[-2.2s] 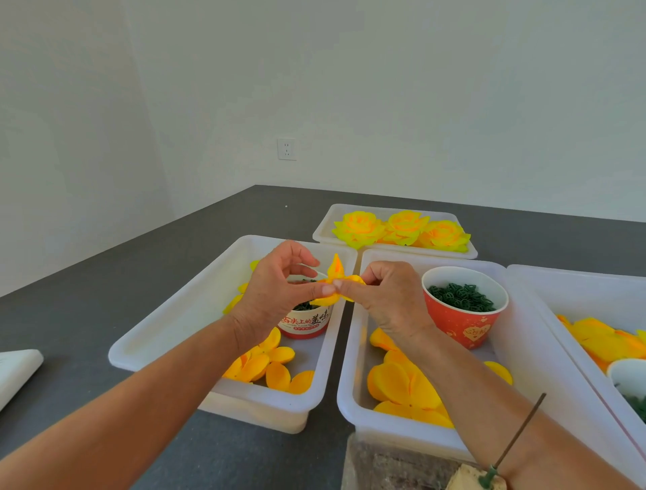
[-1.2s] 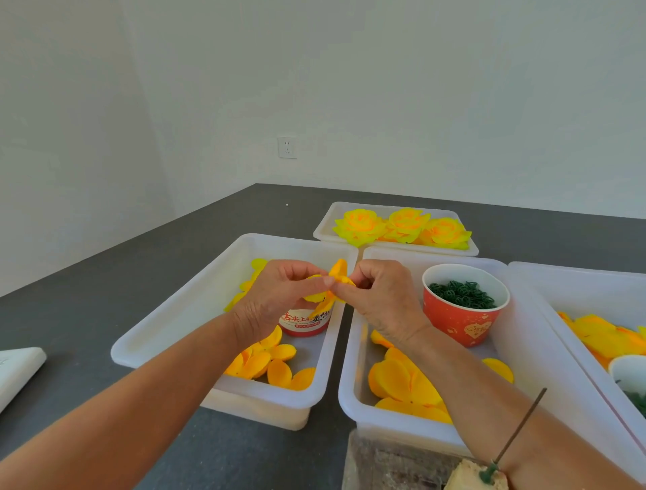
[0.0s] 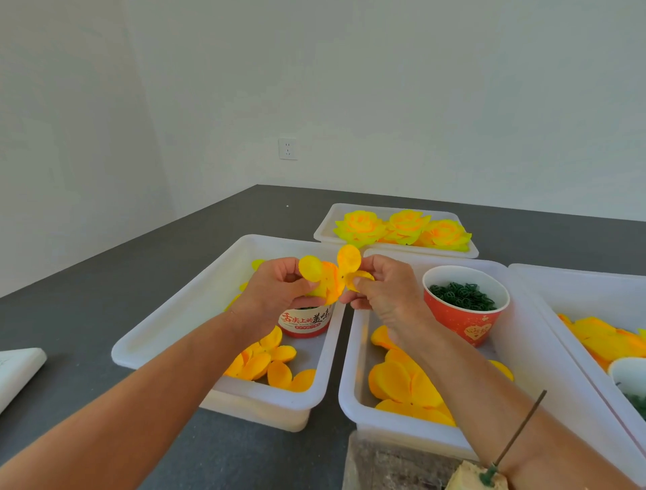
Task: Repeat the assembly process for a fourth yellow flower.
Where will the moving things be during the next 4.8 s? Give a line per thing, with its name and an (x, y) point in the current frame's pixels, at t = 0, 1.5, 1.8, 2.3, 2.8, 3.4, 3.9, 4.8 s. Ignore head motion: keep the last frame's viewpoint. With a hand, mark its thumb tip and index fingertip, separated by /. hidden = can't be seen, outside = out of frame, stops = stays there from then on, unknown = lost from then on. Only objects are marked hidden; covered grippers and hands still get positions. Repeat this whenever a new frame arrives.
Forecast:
small orange petal layer: (334, 283) (285, 311) (274, 355) hidden hidden hidden hidden hidden
small yellow petal layer: (326, 269) (255, 239) (286, 256) hidden hidden hidden (299, 341) (299, 341)
orange rounded petal layer: (409, 382) (409, 382) (409, 382) (409, 382) (420, 381) (443, 319) (443, 319) (466, 291)
left hand: (315, 281)/(323, 276) (245, 233)/(247, 243) (278, 251)/(273, 260) (300, 343)/(301, 336) (413, 301)/(410, 292) (445, 296)/(443, 299) (439, 291)/(435, 296) (438, 271)/(444, 268)
right hand: (351, 278)/(344, 269) (296, 309)/(304, 296) (315, 293)/(314, 291) (415, 269)/(411, 273) (424, 388)/(431, 372) (452, 290)/(441, 297) (449, 293)/(448, 296) (480, 263)/(460, 266)

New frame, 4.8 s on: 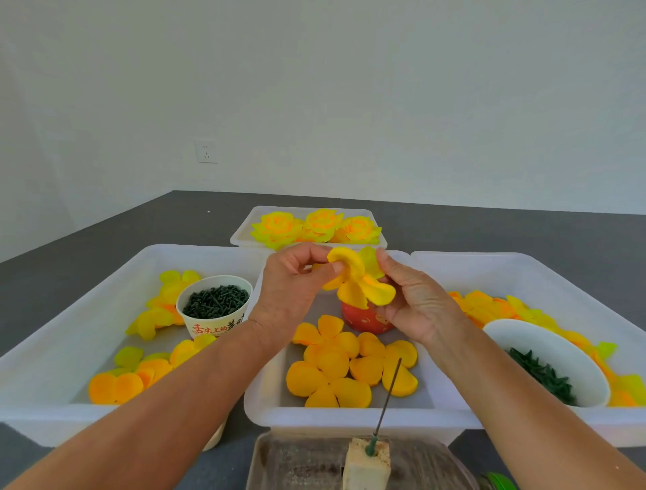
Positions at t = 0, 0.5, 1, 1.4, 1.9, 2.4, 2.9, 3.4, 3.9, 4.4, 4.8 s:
yellow-green rounded petal layer: (370, 265) (388, 275) (355, 323) (387, 390) stops
yellow-green rounded petal layer: hidden hidden hidden hidden hidden hidden (357, 292) (315, 271) (333, 281) (359, 351) (375, 364)
orange rounded petal layer: (356, 279) (318, 258) (316, 263) (327, 277) (350, 287) (349, 309) (343, 311) (366, 303) (348, 345) (386, 372) (386, 372)
left hand: (339, 263)/(342, 260) (306, 242)/(311, 246) (300, 245)/(294, 258) (313, 253)/(305, 263) (341, 271)/(338, 263) (357, 294)/(355, 277) (349, 286)/(349, 283) (302, 240)/(304, 247) (330, 272)/(325, 277) (359, 310)/(341, 316) (425, 274)/(397, 287)
right hand: (374, 252)/(358, 256) (381, 276)/(394, 270) (349, 301)/(358, 294) (352, 270)/(341, 277) (357, 270)/(367, 283) (346, 278)/(374, 293) (354, 272)/(351, 285) (377, 275)/(385, 290) (345, 333)/(359, 324) (410, 294)/(409, 295) (513, 287)/(515, 289)

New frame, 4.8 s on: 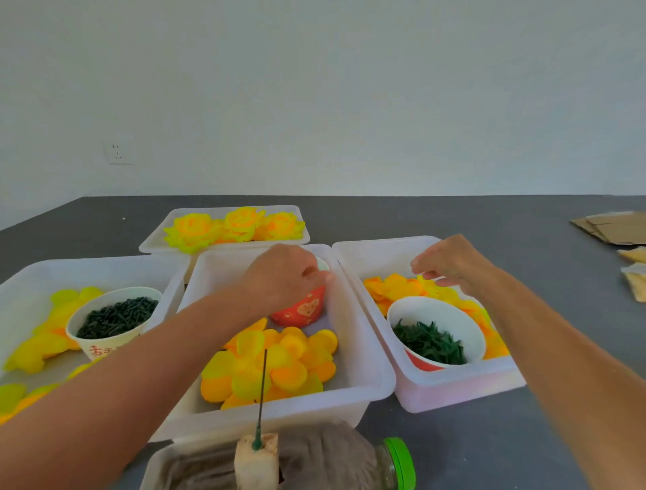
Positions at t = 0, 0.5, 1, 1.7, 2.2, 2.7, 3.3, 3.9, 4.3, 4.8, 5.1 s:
orange pointed petal layer: hidden hidden (398, 256) (369, 242) (358, 245) (348, 234) (366, 243) (356, 251) (323, 239) (386, 265) (391, 288)
yellow pointed petal layer: hidden hidden (398, 256) (375, 241) (392, 244) (381, 249) (386, 253) (378, 263) (383, 243) (435, 227) (395, 238)
yellow pointed petal layer: hidden hidden (398, 255) (377, 242) (395, 242) (383, 248) (389, 252) (381, 261) (385, 241) (438, 226) (404, 239)
left hand: (332, 264)/(308, 279) (360, 264)/(338, 282) (356, 264)/(338, 279) (369, 241)/(372, 251) (349, 248)/(352, 252) (332, 233)/(327, 232) (349, 243)/(353, 230) (321, 237)/(330, 238) (315, 216)/(311, 222) (388, 236)/(384, 247) (411, 223)/(395, 238)
right hand: (415, 266)/(418, 269) (395, 292)/(397, 284) (403, 261)/(415, 264) (361, 253)/(381, 261) (396, 234)/(406, 241) (391, 241)/(399, 249) (391, 246)/(385, 234) (375, 252)/(369, 249) (398, 245)/(392, 237) (438, 225)/(450, 234) (389, 236)/(411, 246)

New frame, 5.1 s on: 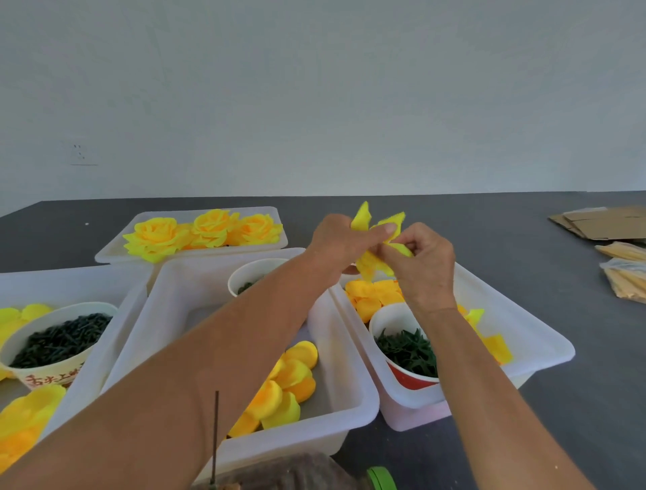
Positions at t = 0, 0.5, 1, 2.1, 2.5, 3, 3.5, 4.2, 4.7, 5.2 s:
yellow pointed petal layer: (374, 241) (345, 236) (341, 247) (374, 291) (374, 291) (374, 291) hidden hidden hidden hidden
yellow pointed petal layer: (384, 243) (400, 233) (401, 252) (395, 289) (395, 289) (395, 289) hidden hidden hidden hidden
yellow pointed petal layer: hidden hidden hidden hidden (427, 267) (447, 251) (368, 251) (334, 230) (373, 241) (410, 283)
yellow-green pointed petal layer: hidden hidden hidden hidden (428, 266) (448, 250) (379, 257) (384, 265) (361, 293) (361, 293)
left hand: (391, 225)/(375, 241) (337, 222)/(333, 223) (321, 231)/(328, 221) (366, 272)/(355, 243) (363, 270)/(354, 246) (362, 268)/(352, 249) (367, 241)/(365, 246) (316, 223)/(321, 224) (349, 229)/(353, 226) (267, 236)/(268, 234)
right hand: (369, 239)/(392, 250) (402, 227)/(414, 239) (406, 246)/(410, 250) (421, 291)/(434, 295) (442, 267)/(441, 262) (450, 238)/(464, 249) (361, 267)/(392, 268) (389, 252)/(390, 253) (383, 237)/(383, 235) (432, 291)/(438, 290)

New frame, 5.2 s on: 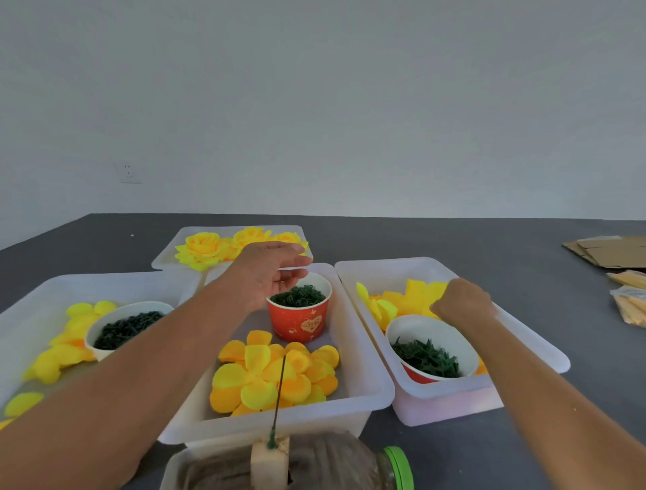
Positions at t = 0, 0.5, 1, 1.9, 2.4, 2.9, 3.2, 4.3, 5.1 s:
yellow pointed petal layer: (423, 299) (408, 303) (408, 303) (408, 303) hidden hidden hidden hidden hidden
small green plastic connector: hidden hidden hidden hidden (208, 263) (253, 267) (250, 284) (273, 350) (272, 361)
left hand: (303, 251)/(303, 250) (205, 274)/(212, 279) (126, 322)/(118, 317) (123, 311)/(128, 313) (197, 257)/(203, 263) (231, 278)/(254, 272) (245, 298)/(256, 282) (291, 384)/(289, 388) (294, 382)/(285, 392)
right hand: (443, 306)/(448, 305) (331, 299)/(326, 309) (298, 294)/(295, 297) (294, 302)/(290, 303) (226, 265)/(223, 263) (263, 272)/(256, 275) (268, 290)/(254, 290) (272, 366)/(264, 344) (281, 371)/(273, 352)

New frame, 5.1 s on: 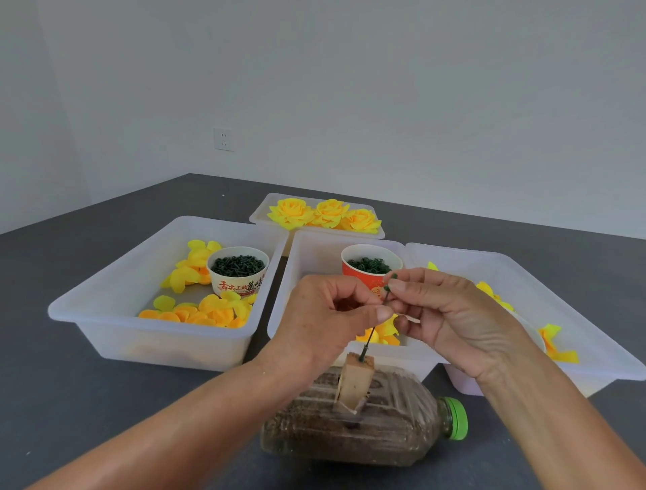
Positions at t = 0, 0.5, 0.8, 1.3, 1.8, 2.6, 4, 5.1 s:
small yellow petal layer: (232, 304) (232, 304) (232, 304) (232, 304) (232, 304) (232, 304) (230, 287) (373, 220)
small green plastic connector: (389, 286) (390, 286) (387, 286) (387, 285) (385, 283) (367, 339) (364, 349) (364, 349)
left hand: (394, 311)/(390, 314) (396, 311)/(392, 317) (390, 311)/(385, 316) (390, 309)/(383, 315) (391, 308)/(382, 318) (366, 341)/(373, 328) (233, 283)/(232, 281) (364, 213)/(367, 210)
right hand: (396, 293)/(383, 284) (393, 292)/(384, 291) (388, 291)/(383, 289) (389, 288)/(381, 287) (384, 286)/(383, 286) (365, 326)/(371, 335) (359, 348)/(362, 349) (380, 222)/(384, 203)

